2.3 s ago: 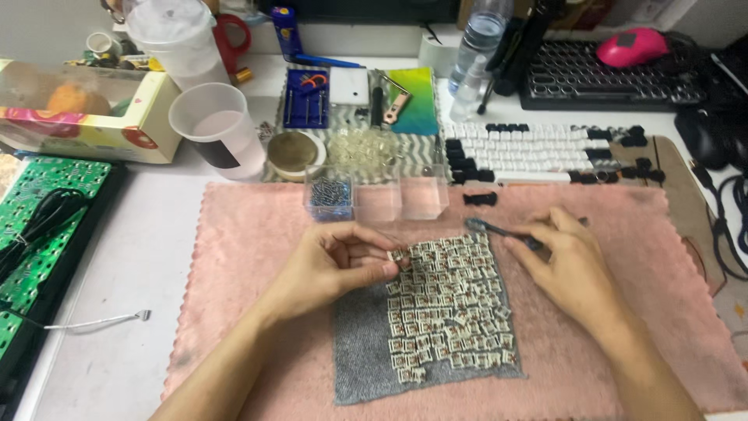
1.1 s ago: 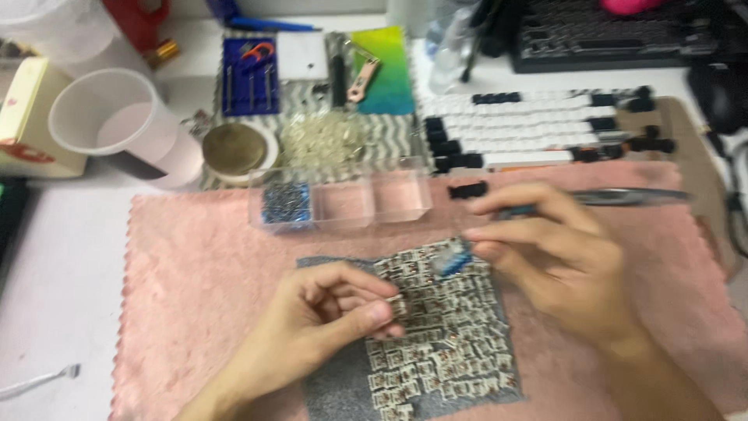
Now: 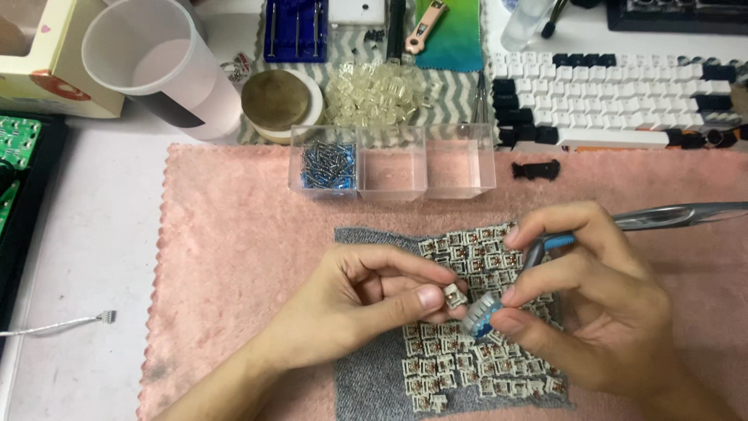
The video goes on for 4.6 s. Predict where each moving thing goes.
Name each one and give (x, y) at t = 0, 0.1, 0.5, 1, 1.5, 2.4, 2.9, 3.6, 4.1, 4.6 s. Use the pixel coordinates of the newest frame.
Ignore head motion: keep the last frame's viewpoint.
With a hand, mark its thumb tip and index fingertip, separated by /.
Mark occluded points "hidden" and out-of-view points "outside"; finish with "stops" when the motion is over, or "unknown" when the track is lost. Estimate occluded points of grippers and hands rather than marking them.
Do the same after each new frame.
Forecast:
blue and gray toothbrush: (590, 234) (591, 234) (604, 221) (617, 210) (589, 216) (556, 256) (542, 273) (492, 260) (474, 261) (470, 267)
white keyboard switch housing: (453, 296) (450, 293) (446, 290) (435, 279) (437, 280) (461, 315) (464, 326) (453, 305) (450, 299) (448, 295)
left hand: (435, 303)/(455, 281) (431, 297)/(454, 279) (432, 307)/(452, 277) (421, 291)/(444, 265) (427, 308)/(426, 279) (452, 338)/(464, 304) (458, 348)/(459, 321) (438, 326)/(452, 304) (439, 317)/(448, 297) (435, 311)/(446, 295)
right hand: (497, 314)/(509, 298) (499, 312)/(510, 298) (509, 295)/(516, 282) (516, 272)/(524, 260) (505, 269)/(519, 257) (470, 316)/(477, 302) (473, 331)/(486, 325) (461, 309)/(471, 309) (461, 302)/(470, 303) (454, 300)/(462, 297)

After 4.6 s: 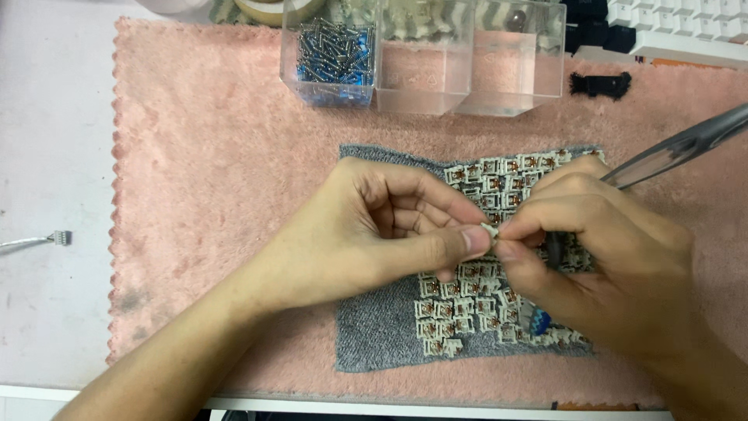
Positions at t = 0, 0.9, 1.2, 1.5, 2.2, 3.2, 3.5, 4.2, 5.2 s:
blue and gray toothbrush: (614, 180) (615, 186) (605, 188) (598, 187) (696, 209) (674, 196) stops
white keyboard switch housing: (490, 232) (492, 239) (491, 244) (489, 243) (487, 227) (489, 217) (487, 215) (485, 225) (490, 227)
left hand: (478, 251)/(490, 232) (480, 260)/(492, 243) (478, 263)/(491, 243) (477, 264)/(493, 241) (468, 251)/(486, 221) (474, 238)/(497, 203) (474, 237)/(498, 198) (479, 256)/(484, 212) (477, 256)/(492, 211)
right hand: (494, 239)/(504, 235) (502, 247)/(508, 242) (503, 247)/(508, 247) (503, 249)/(507, 246) (615, 213)/(624, 216) (588, 216)/(558, 191) (573, 174)/(557, 149) outside/(549, 1) (599, 255)/(572, 213)

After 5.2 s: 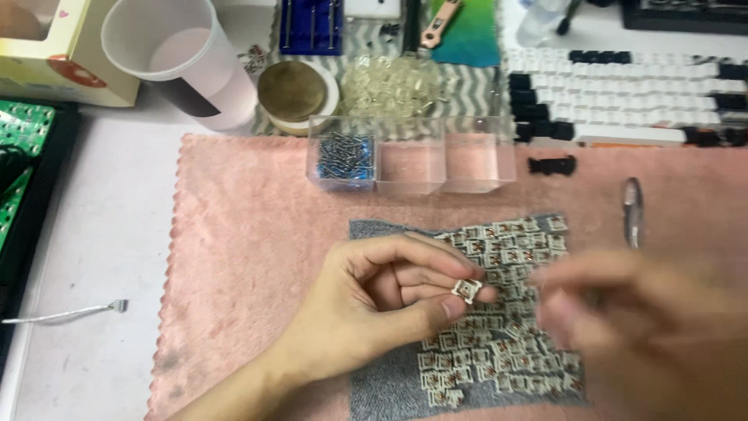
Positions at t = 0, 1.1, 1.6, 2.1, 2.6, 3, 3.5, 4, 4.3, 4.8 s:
white keyboard switch housing: (466, 290) (466, 291) (468, 290) (467, 291) (458, 296) (451, 299) (445, 303) (446, 318) (443, 313) (441, 301)
thin metal precision screwdriver: (590, 298) (533, 328) (536, 326) (531, 327) (482, 318) (484, 327) (480, 325) (481, 339) (473, 333) (502, 332)
left hand: (459, 313)/(466, 278) (459, 307)/(459, 285) (457, 307)/(458, 284) (457, 305)/(461, 283) (448, 300)/(458, 289) (451, 314)/(427, 254) (444, 330)/(429, 254) (444, 337)/(438, 277) (437, 333)/(434, 278) (439, 325)/(435, 263)
right hand: (559, 310)/(532, 276) (506, 329)/(483, 295) (508, 324)/(493, 297) (501, 320)/(486, 297) (486, 329)/(491, 340) (485, 338)/(493, 341) (483, 339)/(481, 338) (484, 349)/(493, 354) (474, 349)/(472, 341) (474, 322)/(470, 334)

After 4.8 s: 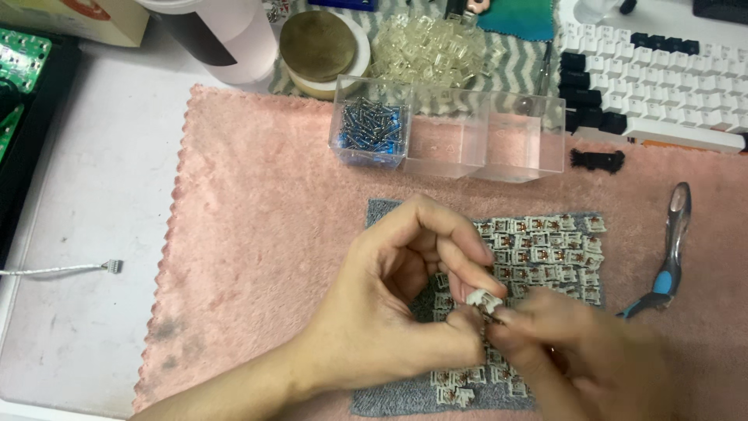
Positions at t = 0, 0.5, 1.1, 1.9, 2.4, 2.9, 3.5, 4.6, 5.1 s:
white keyboard switch housing: (484, 302) (494, 284) (488, 295) (477, 277) (519, 295) (523, 300) (518, 298) stops
thin metal precision screwdriver: (532, 337) (519, 310) (506, 322) (530, 342) (574, 329) (576, 332) (575, 336) (592, 312) (569, 286)
left hand: (477, 328)/(481, 259) (499, 309)/(490, 240) (495, 318)/(487, 250) (478, 305)/(465, 230) (505, 314)/(491, 244) (510, 317)/(492, 245) (510, 320)/(490, 253) (519, 309)/(516, 279) (520, 322)/(519, 263)
right hand: (502, 323)/(495, 334) (528, 311)/(528, 334) (516, 328)/(516, 346) (537, 348)/(522, 348) (538, 322)/(525, 308) (534, 324)/(528, 317) (534, 329)/(523, 317) (562, 298)/(550, 290) (566, 293)/(554, 278)

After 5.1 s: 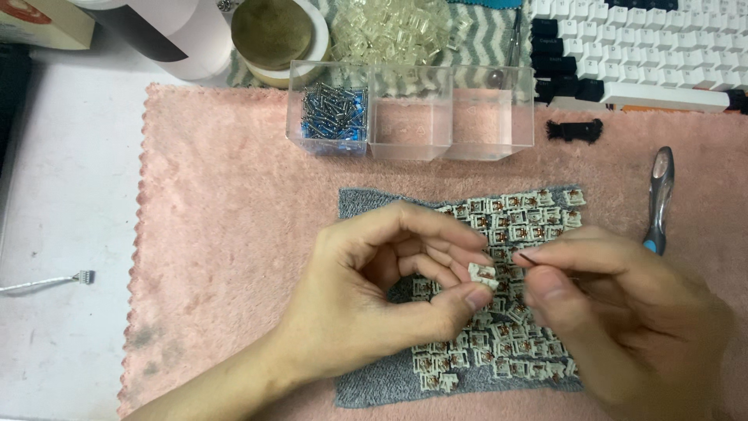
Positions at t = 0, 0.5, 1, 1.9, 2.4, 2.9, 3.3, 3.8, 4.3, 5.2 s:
blue and gray toothbrush: (653, 236) (653, 236) (653, 236) (653, 236) (653, 236) (653, 236) (653, 236) (650, 247) (740, 181) (699, 186)
white keyboard switch housing: (483, 276) (486, 284) (494, 291) (479, 253) (456, 228) (459, 228) (453, 243) (463, 256) (456, 247) (481, 273)
thin metal precision screwdriver: (540, 264) (571, 296) (596, 329) (573, 267) hidden hidden hidden hidden hidden hidden
left hand: (483, 306)/(482, 245) (481, 297)/(481, 269) (487, 315)/(489, 262) (474, 283)/(472, 235) (453, 249)/(456, 223) (450, 246)/(464, 223) (458, 276)/(448, 221) (456, 288)/(458, 234) (451, 273)/(465, 234) (466, 294)/(486, 249)
right hand: (537, 272)/(526, 257) (504, 300)/(494, 253) (513, 299)/(506, 283) (531, 265)/(517, 220) (583, 81)/(553, 70) (517, 17)/(533, 3) (594, 64)/(583, 44) (657, 285)/(632, 244) (694, 241)/(658, 170) (662, 240)/(639, 206)

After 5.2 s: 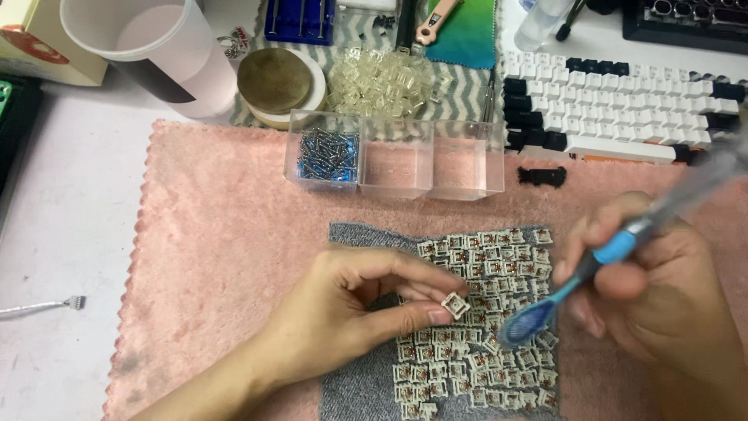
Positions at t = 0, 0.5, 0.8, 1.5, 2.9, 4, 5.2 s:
blue and gray toothbrush: (633, 234) (587, 307) (592, 305) (584, 301) (619, 317) (639, 326) (576, 334)
white keyboard switch housing: (456, 305) (459, 348) (458, 362) (457, 373) (480, 385) (457, 303) (459, 295)
left hand: (443, 324)/(460, 284) (447, 355)/(471, 330) (445, 364)/(472, 348) (443, 371)/(472, 359) (464, 383)/(484, 360) (444, 325)/(453, 288) (445, 311)/(463, 256)
right hand: (606, 280)/(590, 249) (518, 357)/(506, 343) (521, 355)/(514, 342) (521, 356)/(512, 344) (549, 382)/(534, 365) (535, 321)/(527, 296) (504, 296)/(487, 283)

